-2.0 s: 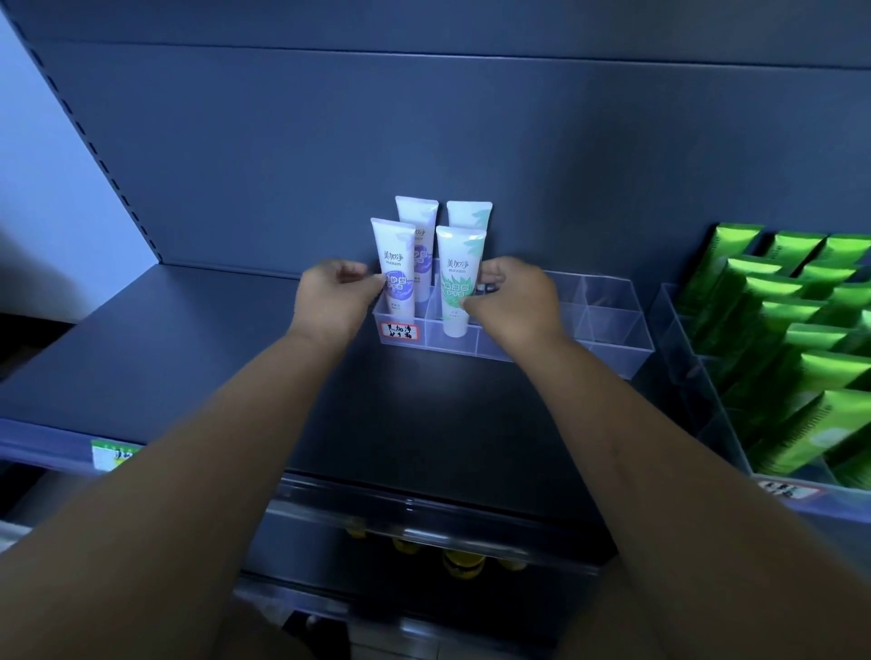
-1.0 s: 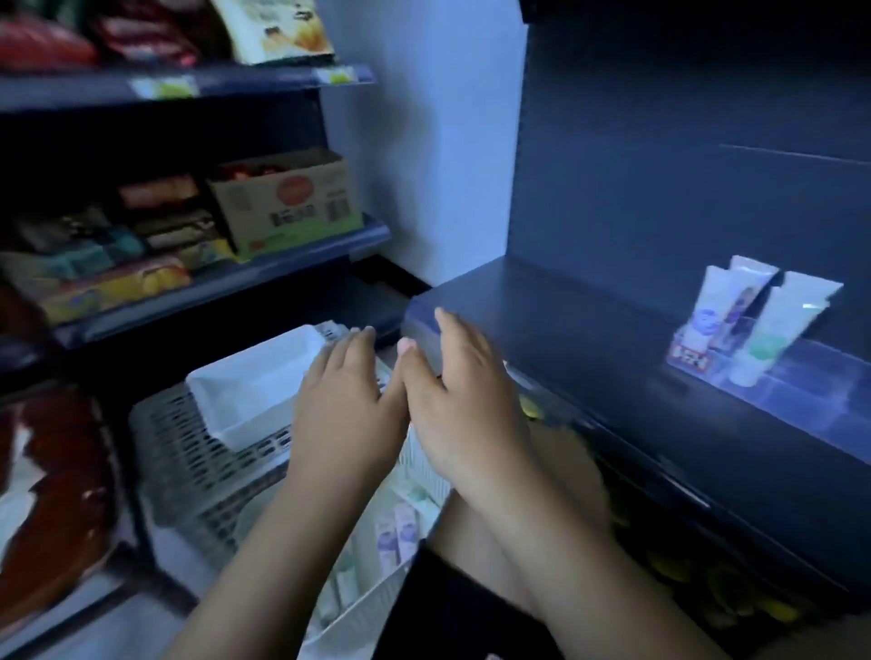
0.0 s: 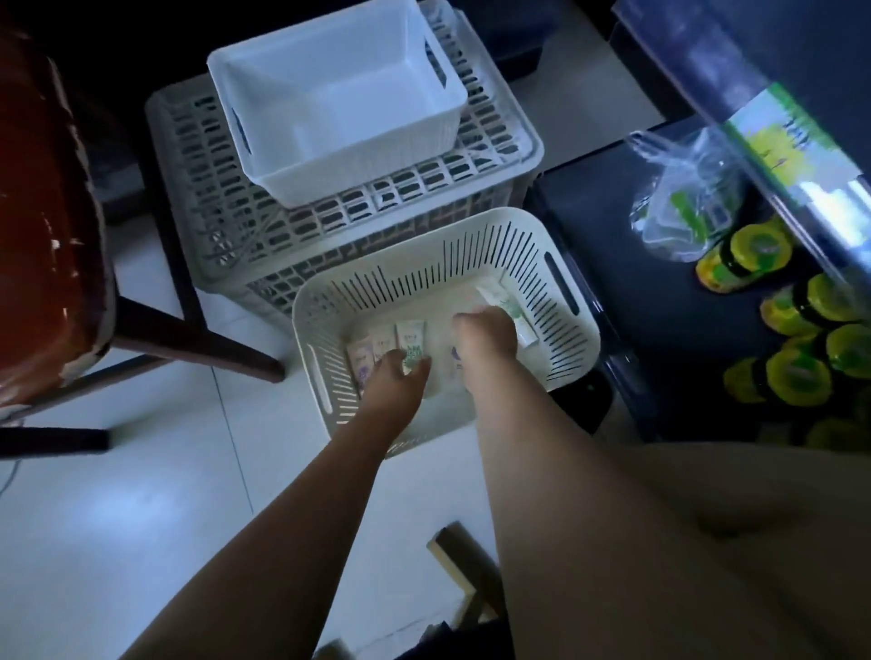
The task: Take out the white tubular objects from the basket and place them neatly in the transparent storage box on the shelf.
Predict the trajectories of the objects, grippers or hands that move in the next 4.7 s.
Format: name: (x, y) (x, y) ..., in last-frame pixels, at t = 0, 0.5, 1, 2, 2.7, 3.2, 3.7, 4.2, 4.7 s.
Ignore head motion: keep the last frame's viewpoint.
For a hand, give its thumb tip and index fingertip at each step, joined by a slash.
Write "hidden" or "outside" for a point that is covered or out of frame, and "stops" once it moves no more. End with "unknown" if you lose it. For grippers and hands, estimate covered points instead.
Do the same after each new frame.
white tube with green label: (411, 343) (411, 343) (429, 346) (414, 257) outside hidden hidden hidden hidden
white tube with purple label: (461, 344) (461, 344) (452, 349) (491, 233) hidden hidden hidden hidden hidden
left hand: (427, 356)/(406, 357) (420, 361)/(410, 358) (439, 361)/(425, 354) (433, 285)/(426, 268) unknown
right hand: (453, 321)/(453, 319) (454, 359)/(467, 361) (450, 361)/(458, 366) (488, 252)/(490, 257) unknown

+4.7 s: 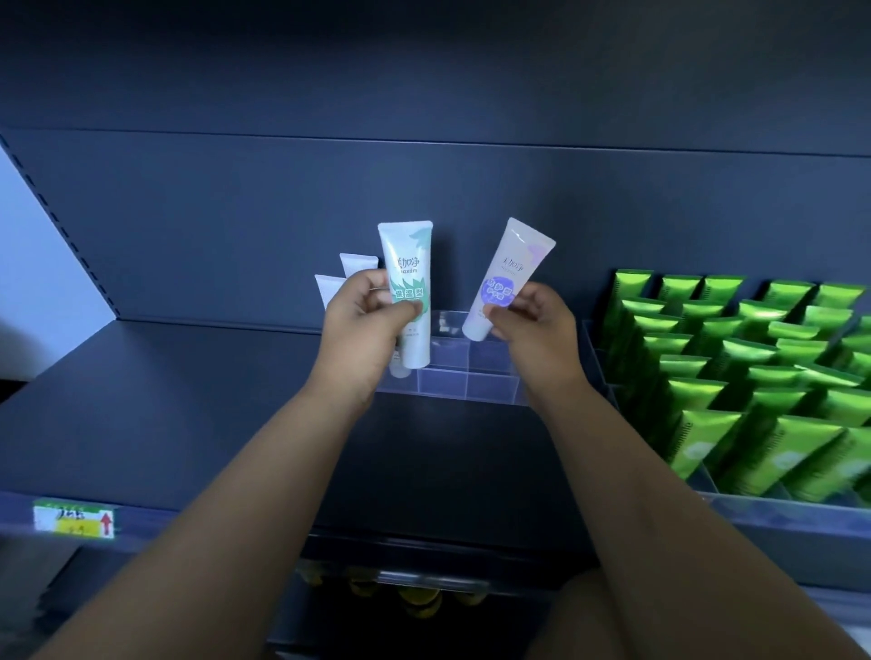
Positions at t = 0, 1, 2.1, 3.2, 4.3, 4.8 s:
white tube with green label: (410, 293) (415, 302) (425, 309) (502, 289) (494, 314) (494, 313)
white tube with purple label: (502, 282) (446, 305) (469, 295) stops
left hand: (411, 310)/(408, 288) (418, 313)/(412, 295) (425, 324)/(424, 300) (482, 288)/(485, 267) (490, 313)/(490, 291) (494, 316)/(491, 294)
right hand: (490, 311)/(499, 293) (445, 320)/(450, 304) (489, 308)/(475, 283) (519, 274)/(522, 257) (520, 297)/(517, 286) (515, 309)/(510, 288)

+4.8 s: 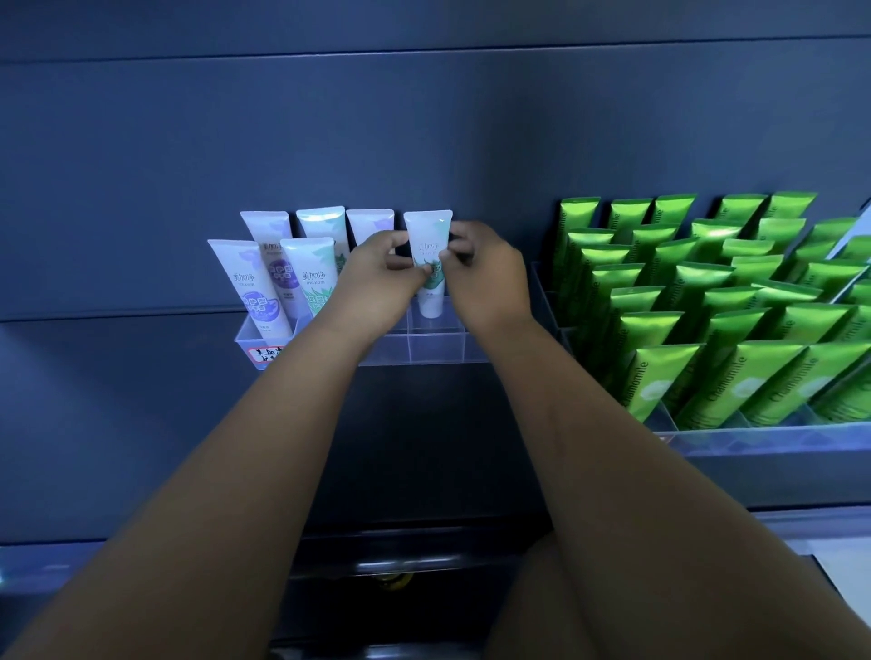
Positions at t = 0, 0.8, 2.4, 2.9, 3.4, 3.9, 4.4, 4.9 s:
left hand: (428, 266)/(424, 241) (401, 302)/(390, 294) outside outside outside outside outside outside
right hand: (454, 256)/(446, 233) (426, 262)/(442, 278) outside unknown

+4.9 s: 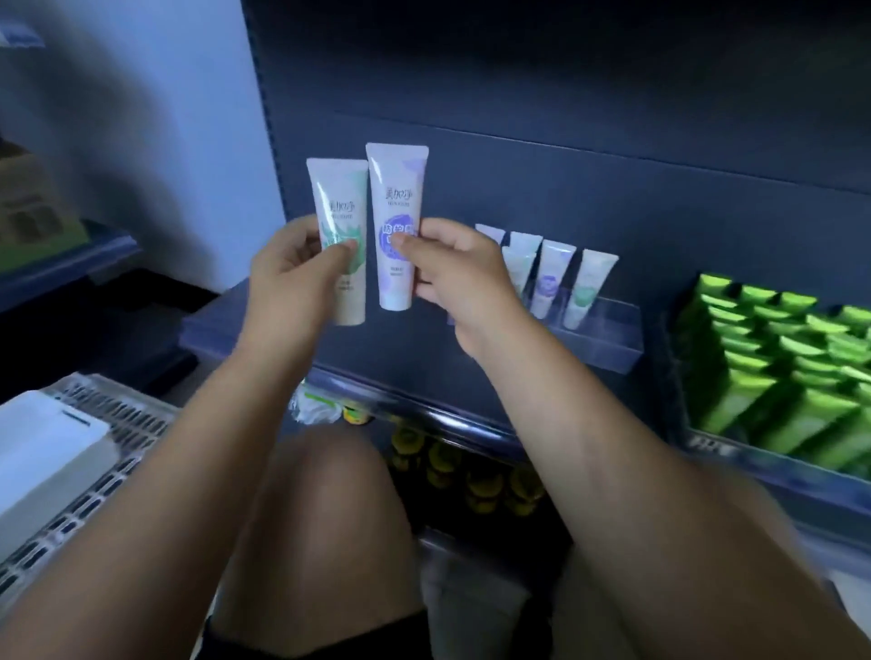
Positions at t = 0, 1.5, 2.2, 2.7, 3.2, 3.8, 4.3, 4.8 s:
white tube with green label: (344, 241) (498, 274) (496, 279) (496, 282) (512, 284) (592, 278) (599, 296) (592, 300)
white tube with purple label: (396, 227) (559, 263) (542, 293) (544, 296) (545, 282) stops
left hand: (348, 249)/(357, 231) (502, 280)/(500, 269) (500, 285)/(499, 275) (500, 288)/(498, 278) (515, 289)/(511, 275) (579, 290)/(588, 265) (588, 300)/(595, 290) (582, 299)/(585, 298)
right hand: (398, 244)/(396, 246) (560, 272)/(567, 261) (547, 299)/(554, 289) (548, 304)/(556, 297) (571, 300)/(575, 281) (604, 287)/(602, 266) (609, 305)/(608, 284) (600, 310)/(597, 290)

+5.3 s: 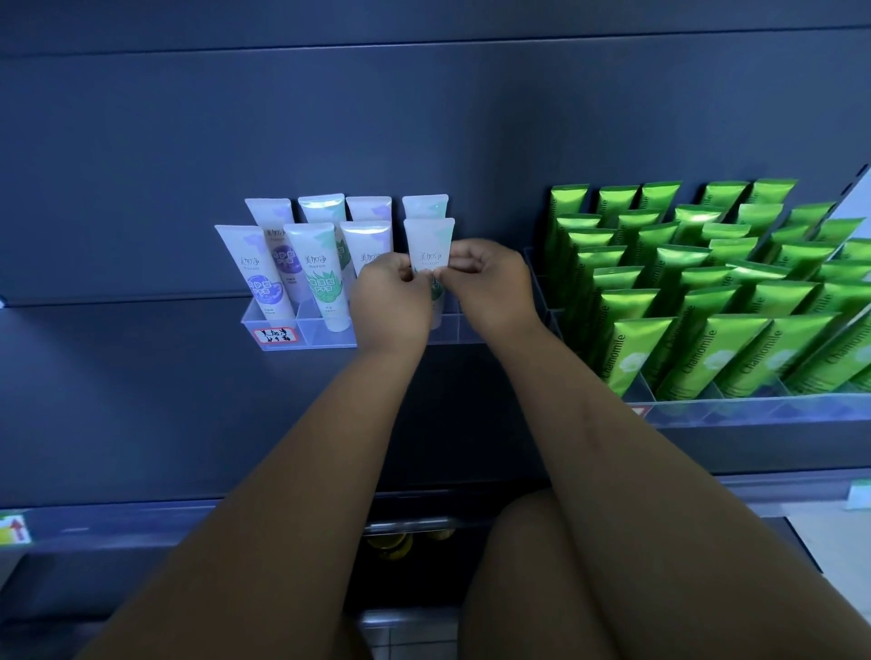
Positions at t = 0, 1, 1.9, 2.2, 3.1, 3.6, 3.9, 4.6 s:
left hand: (420, 272)/(424, 275) (389, 286)/(372, 317) unknown
right hand: (441, 276)/(437, 256) (438, 268)/(452, 288) unknown

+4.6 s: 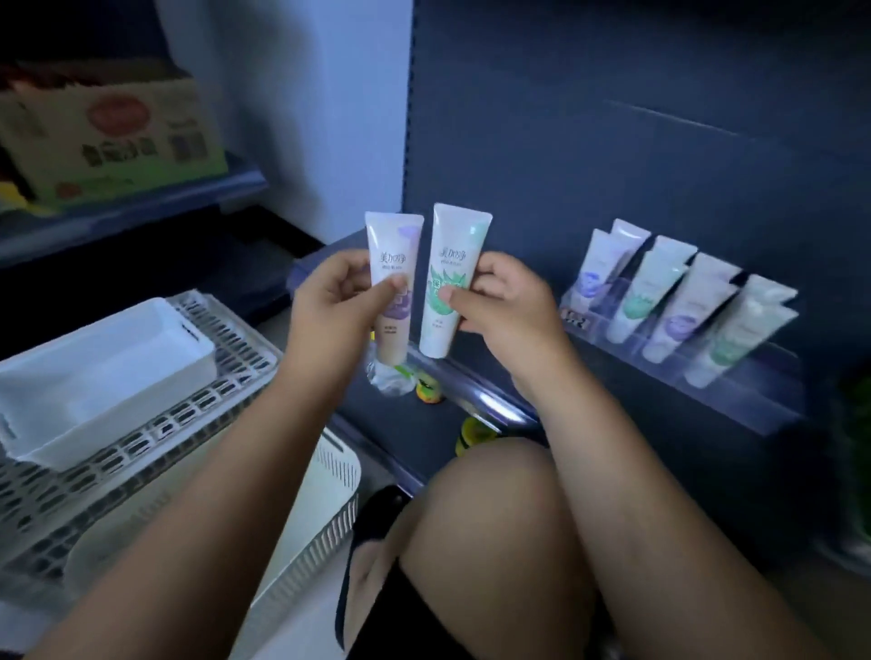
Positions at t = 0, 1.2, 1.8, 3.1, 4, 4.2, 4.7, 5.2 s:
white tube with purple label: (393, 286) (783, 261) (761, 266) (762, 285) (777, 303) (795, 315) (838, 341) (813, 358)
white tube with green label: (449, 280) (854, 306) (845, 301) (797, 346) (822, 346) stops
left hand: (398, 283)/(391, 270) (788, 255)/(772, 245) (761, 260)/(751, 249) (766, 277)/(752, 266) (779, 296)/(770, 284) (801, 311)/(799, 282) (832, 317)/(840, 308) (808, 330)/(789, 334)
right hand: (447, 297)/(452, 282) outside outside (835, 339)/(820, 312) (869, 283)/(855, 268) outside/(866, 273) outside (866, 346)/(839, 327)

